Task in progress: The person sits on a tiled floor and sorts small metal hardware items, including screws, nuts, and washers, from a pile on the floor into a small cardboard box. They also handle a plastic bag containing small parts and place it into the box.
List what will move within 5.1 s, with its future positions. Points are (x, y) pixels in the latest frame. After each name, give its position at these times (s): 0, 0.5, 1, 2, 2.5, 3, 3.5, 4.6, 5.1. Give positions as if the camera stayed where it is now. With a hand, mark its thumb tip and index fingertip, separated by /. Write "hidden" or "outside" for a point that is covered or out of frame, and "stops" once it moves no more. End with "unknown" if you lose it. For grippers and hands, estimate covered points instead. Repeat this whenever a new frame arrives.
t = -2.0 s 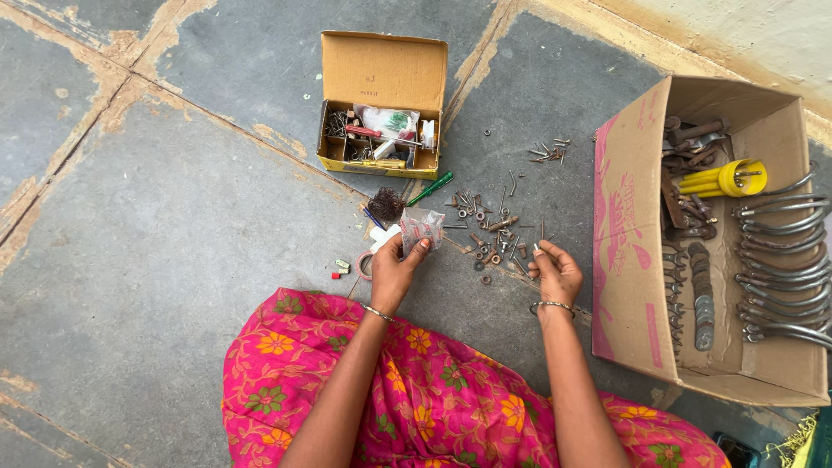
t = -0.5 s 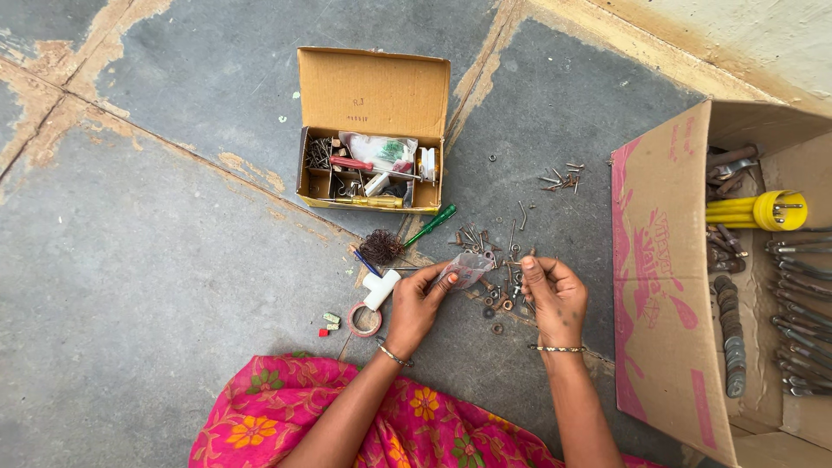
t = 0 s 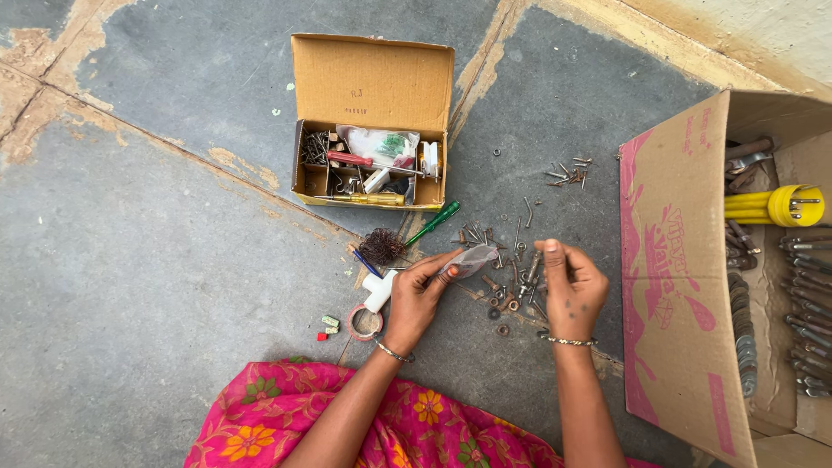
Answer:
right hand: (549, 244)/(541, 244) (572, 166)/(590, 140) (545, 273)/(541, 258) (538, 276)/(547, 267) (514, 265)/(514, 254) (511, 263)/(509, 247) (564, 275)/(568, 258) (545, 269)/(546, 263) (550, 254)/(551, 250)

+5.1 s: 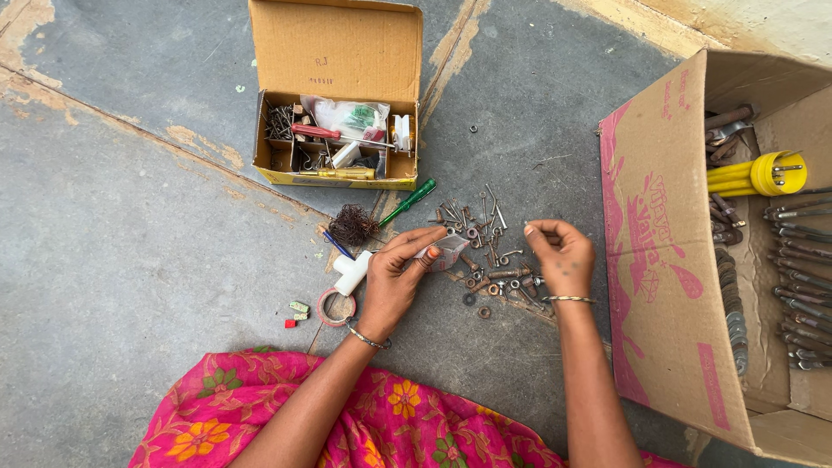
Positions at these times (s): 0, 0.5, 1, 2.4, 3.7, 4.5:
right hand: (526, 231)/(528, 228) (494, 234)/(491, 225) (487, 223)/(486, 211) (530, 234)/(532, 222) (462, 238)/(456, 225) (497, 235)/(505, 234)

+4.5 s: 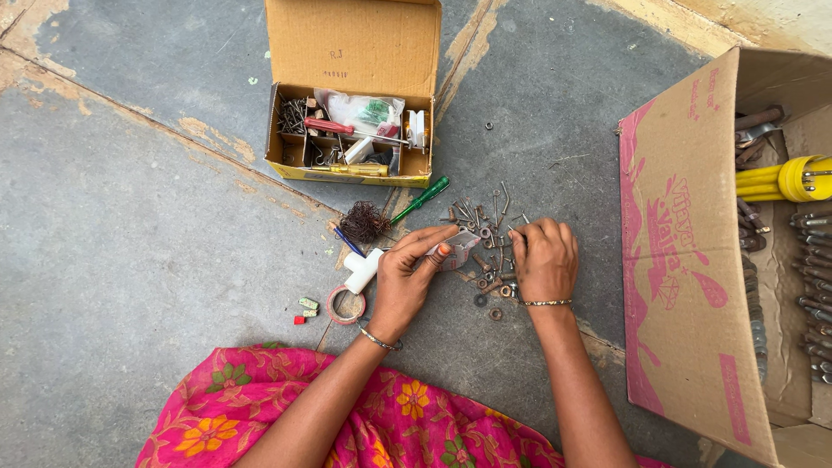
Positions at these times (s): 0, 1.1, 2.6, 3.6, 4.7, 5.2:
small clear plastic bag: (458, 248) (458, 249) (459, 248) (457, 249) (424, 232) (428, 233)
left hand: (450, 249)/(454, 227) (451, 248)/(456, 227) (453, 249)/(457, 228) (453, 249)/(457, 227) (414, 230)/(420, 216) (418, 232)/(425, 219)
right hand: (512, 234)/(520, 233) (518, 223)/(517, 213) (504, 243)/(511, 234) (480, 236)/(472, 220) (523, 234)/(517, 219) (517, 244)/(524, 219)

